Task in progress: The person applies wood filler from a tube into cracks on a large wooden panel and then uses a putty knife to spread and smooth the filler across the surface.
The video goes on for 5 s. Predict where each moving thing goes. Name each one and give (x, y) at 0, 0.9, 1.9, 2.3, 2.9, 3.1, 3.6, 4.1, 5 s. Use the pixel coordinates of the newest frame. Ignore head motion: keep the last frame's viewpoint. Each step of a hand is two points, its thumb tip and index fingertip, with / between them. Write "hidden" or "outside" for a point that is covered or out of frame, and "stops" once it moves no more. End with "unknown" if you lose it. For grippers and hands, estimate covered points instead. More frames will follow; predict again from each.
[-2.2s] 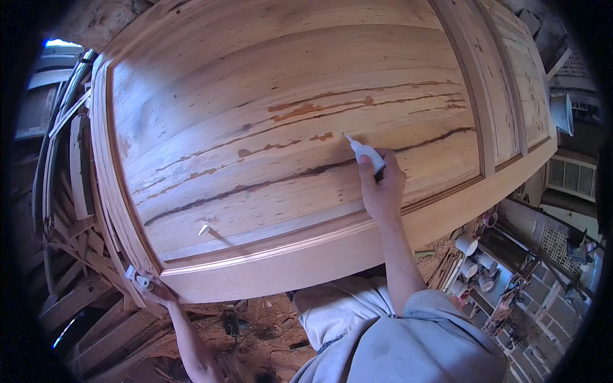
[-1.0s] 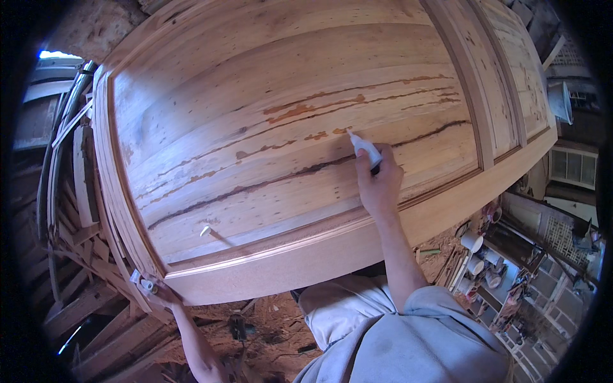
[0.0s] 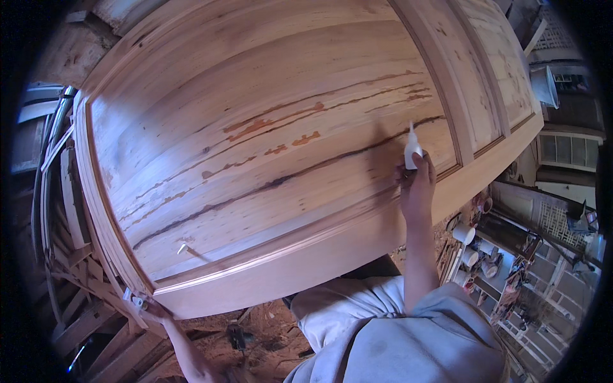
small white squeeze bottle: (413, 151) (428, 163) (423, 167) (419, 163) (422, 146) (400, 157) (277, 218) (179, 218) (120, 191)
putty knife: (134, 300) hidden hidden hidden (270, 350) (262, 350) (222, 343) (161, 343) (155, 322)
left hand: (140, 292)/(134, 289) (186, 364)/(195, 362) (251, 278)/(257, 283) (259, 317)/(265, 318) (260, 347)/(264, 344) (254, 344)/(256, 342) (211, 339)/(214, 335) (152, 337)/(152, 339) (151, 314)/(150, 314)
right hand: (416, 154)/(410, 152) (422, 162)/(423, 162) (424, 168)/(420, 167) (420, 161)/(420, 160) (419, 143)/(422, 141) (403, 154)/(405, 149) (273, 221)/(276, 208) (171, 220)/(179, 210) (118, 196)/(123, 188)

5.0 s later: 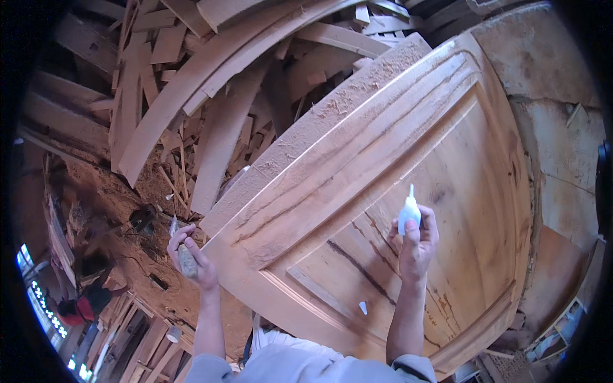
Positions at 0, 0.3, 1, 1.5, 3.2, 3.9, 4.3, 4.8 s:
small white squeeze bottle: (410, 214) (377, 204) (364, 196) (360, 200) (364, 194) (370, 186) (373, 182) (375, 180)
putty knife: (183, 252) (186, 248) (189, 244) (191, 245) (188, 245) (166, 248) (212, 198) (230, 180)
left hand: (188, 238)/(185, 234) (191, 234)/(190, 229) (195, 231)/(193, 227) (195, 231)/(193, 226) (194, 231)/(192, 227) (161, 251)/(158, 232) (211, 200)/(217, 181) (226, 177)/(235, 167)
right hand: (408, 217)/(408, 209) (374, 206)/(374, 202) (361, 195)/(363, 194) (356, 200)/(360, 198) (360, 193)/(364, 193) (366, 187)/(368, 186) (369, 181)/(372, 182) (372, 179)/(372, 180)

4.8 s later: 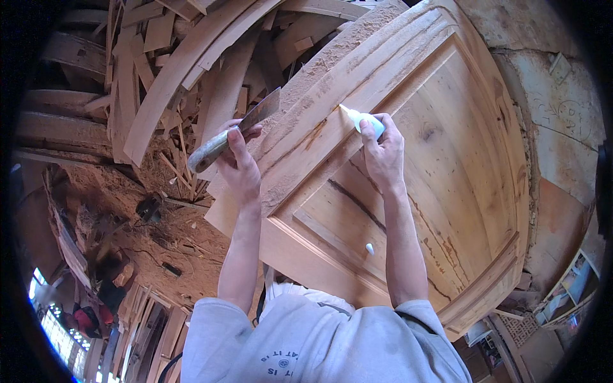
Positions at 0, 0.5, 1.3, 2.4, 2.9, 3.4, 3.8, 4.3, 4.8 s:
small white squeeze bottle: (367, 124) (378, 110) (363, 90) (370, 84) (379, 80) (418, 114) (434, 152) stops
putty knife: (235, 132) (233, 130) (236, 129) (236, 130) (236, 130) (243, 120) (313, 81) (319, 92) (316, 98)
left hand: (231, 128)/(238, 121) (231, 127)/(238, 121) (234, 126)/(243, 119) (235, 127)/(242, 119) (235, 127)/(243, 121) (246, 117)/(246, 112) (333, 88)/(322, 86) (340, 97)/(331, 93) (339, 102)/(331, 95)
right hand: (363, 121)/(364, 124) (373, 108)/(371, 111) (356, 91)/(361, 90) (366, 83)/(368, 84) (373, 79)/(375, 84) (423, 114)/(412, 110) (440, 154)/(431, 151) stops

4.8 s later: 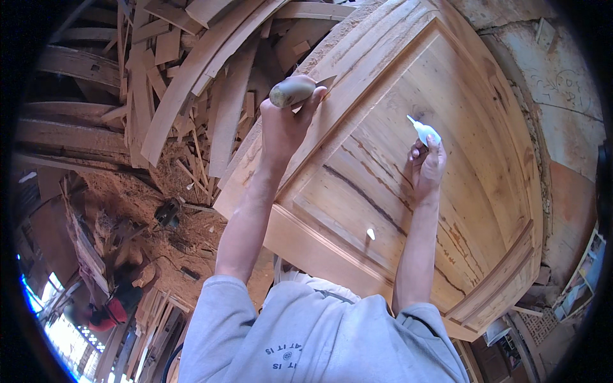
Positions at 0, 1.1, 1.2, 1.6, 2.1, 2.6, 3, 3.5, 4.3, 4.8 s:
small white squeeze bottle: (427, 134) (425, 133) (425, 134) (425, 144) (419, 145) (411, 147) (403, 151) stops
putty knife: (302, 90) (306, 72) (309, 69) (321, 62) (325, 56) (335, 51) (345, 55) (343, 61) stops
left hand: (321, 91)/(314, 86) (329, 78)/(318, 79) (334, 79)/(320, 79) (341, 77)/(325, 76) (344, 74)/(330, 71) (350, 76)/(337, 70) (304, 91)/(289, 80) (229, 174)/(223, 169) (227, 171)/(229, 171) (227, 171)/(230, 170)
right hand: (431, 134)/(424, 130) (430, 134)/(424, 129) (428, 137)/(424, 132) (420, 145)/(429, 142) (416, 147)/(433, 145) (337, 66)/(364, 42) (323, 63)/(344, 53) (325, 64)/(345, 53) (323, 61)/(343, 51) (328, 60)/(344, 50)

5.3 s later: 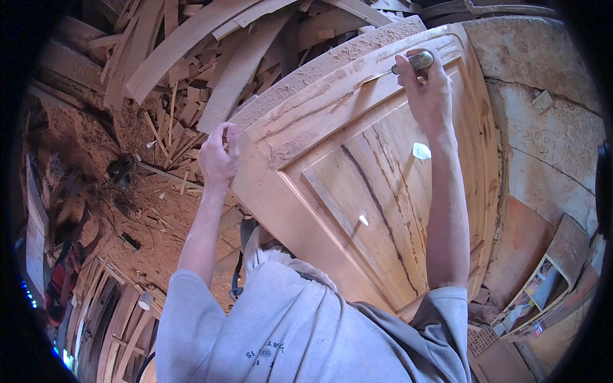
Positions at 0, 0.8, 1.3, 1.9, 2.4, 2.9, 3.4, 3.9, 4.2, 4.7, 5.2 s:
putty knife: (406, 64) (406, 69) (405, 72) stops
left hand: (234, 125)/(231, 128) (233, 125)/(230, 126) (233, 126)/(230, 128) (236, 126)/(230, 128) (235, 126)/(231, 128) (236, 125)/(231, 128) (295, 94)/(290, 78) (388, 78)/(394, 70) (389, 80)/(399, 72) (380, 81)/(397, 73) (383, 82)/(394, 72)

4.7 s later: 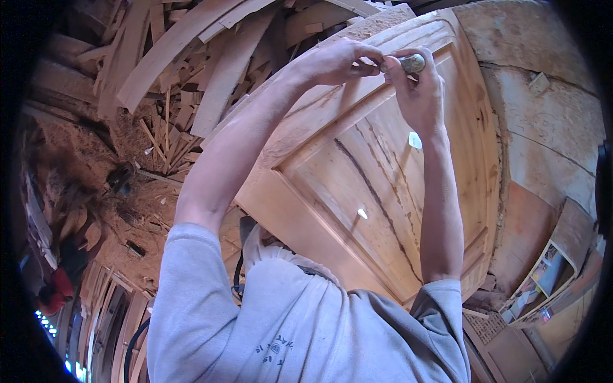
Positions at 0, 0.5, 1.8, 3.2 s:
left hand: (369, 71)/(386, 62) (372, 72)/(383, 61) (376, 75)/(383, 63) (381, 72)/(387, 62)

